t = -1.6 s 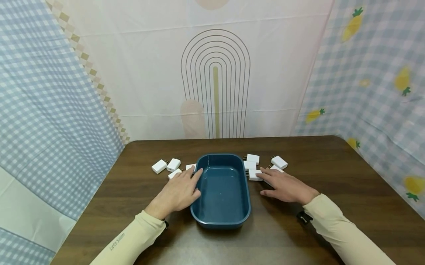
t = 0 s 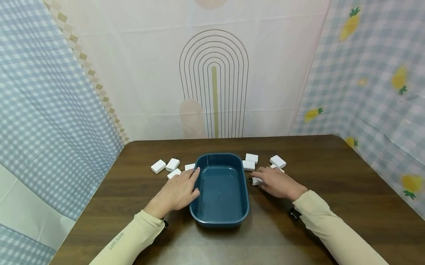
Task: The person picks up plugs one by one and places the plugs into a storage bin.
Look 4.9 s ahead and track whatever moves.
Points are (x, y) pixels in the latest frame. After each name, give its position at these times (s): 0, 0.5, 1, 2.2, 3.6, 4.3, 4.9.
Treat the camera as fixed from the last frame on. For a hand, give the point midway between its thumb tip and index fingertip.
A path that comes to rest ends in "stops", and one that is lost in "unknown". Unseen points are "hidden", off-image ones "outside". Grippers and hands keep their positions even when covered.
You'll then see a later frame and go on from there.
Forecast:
white USB charger plug: (258, 180) (257, 181) (259, 173) (246, 179) (236, 195) (235, 202) (232, 208)
right hand: (256, 180) (256, 180) (257, 173) (243, 178) (233, 196) (231, 203) (229, 210)

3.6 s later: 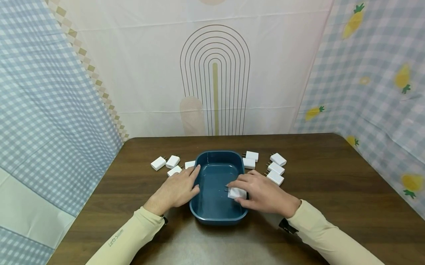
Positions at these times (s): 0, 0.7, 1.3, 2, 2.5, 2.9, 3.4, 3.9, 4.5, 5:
white USB charger plug: (236, 193) (235, 200) (232, 205) (231, 210) stops
right hand: (233, 194) (231, 201) (228, 207) (229, 212) (228, 212) (228, 210) (230, 203) (237, 186) (251, 174) (256, 172)

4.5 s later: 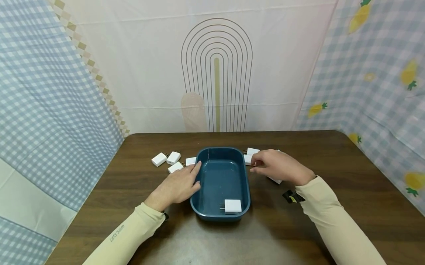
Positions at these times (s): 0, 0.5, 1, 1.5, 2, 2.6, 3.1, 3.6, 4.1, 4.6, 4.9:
white USB charger plug: (276, 179) (276, 179) (276, 179) (276, 179) (276, 179) (276, 176) (275, 177) (273, 176) (270, 173) (266, 169) (262, 163)
right hand: (252, 171) (257, 169) (266, 168) (269, 169) (270, 169) (269, 173) (268, 174) (267, 174) (266, 172) (263, 168) (260, 161)

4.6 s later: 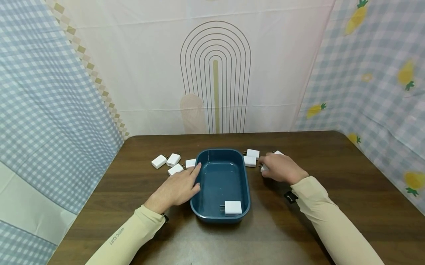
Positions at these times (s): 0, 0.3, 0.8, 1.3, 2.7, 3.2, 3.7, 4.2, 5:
white USB charger plug: (266, 170) (261, 164) (256, 159) (248, 163) (237, 186) (236, 191) (236, 193) (235, 197) (235, 197)
right hand: (263, 169) (260, 162) (253, 157) (244, 161) (231, 186) (230, 191) (231, 196) (230, 200) (230, 200)

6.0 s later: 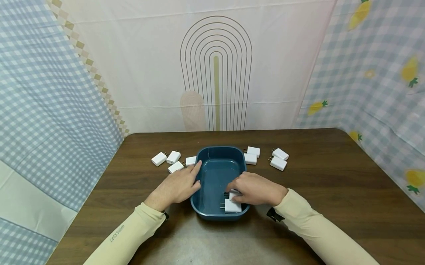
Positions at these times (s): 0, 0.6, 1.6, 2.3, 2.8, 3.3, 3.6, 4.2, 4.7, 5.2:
right hand: (229, 196) (229, 196) (229, 199) (233, 192) (243, 169) (255, 160) (263, 159) (270, 162) (272, 166) (272, 166)

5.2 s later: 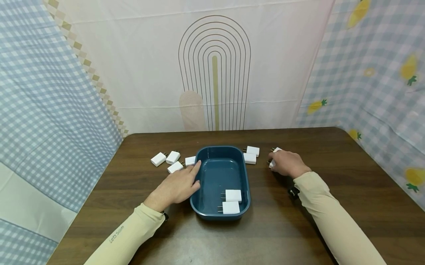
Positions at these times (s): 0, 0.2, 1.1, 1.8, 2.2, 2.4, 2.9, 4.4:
white USB charger plug: (274, 164) (273, 165) (268, 161) (261, 159) (260, 157) (259, 156) (255, 158) (242, 167)
right hand: (271, 165) (271, 165) (267, 162) (259, 159) (259, 157) (259, 156) (256, 156) (239, 166)

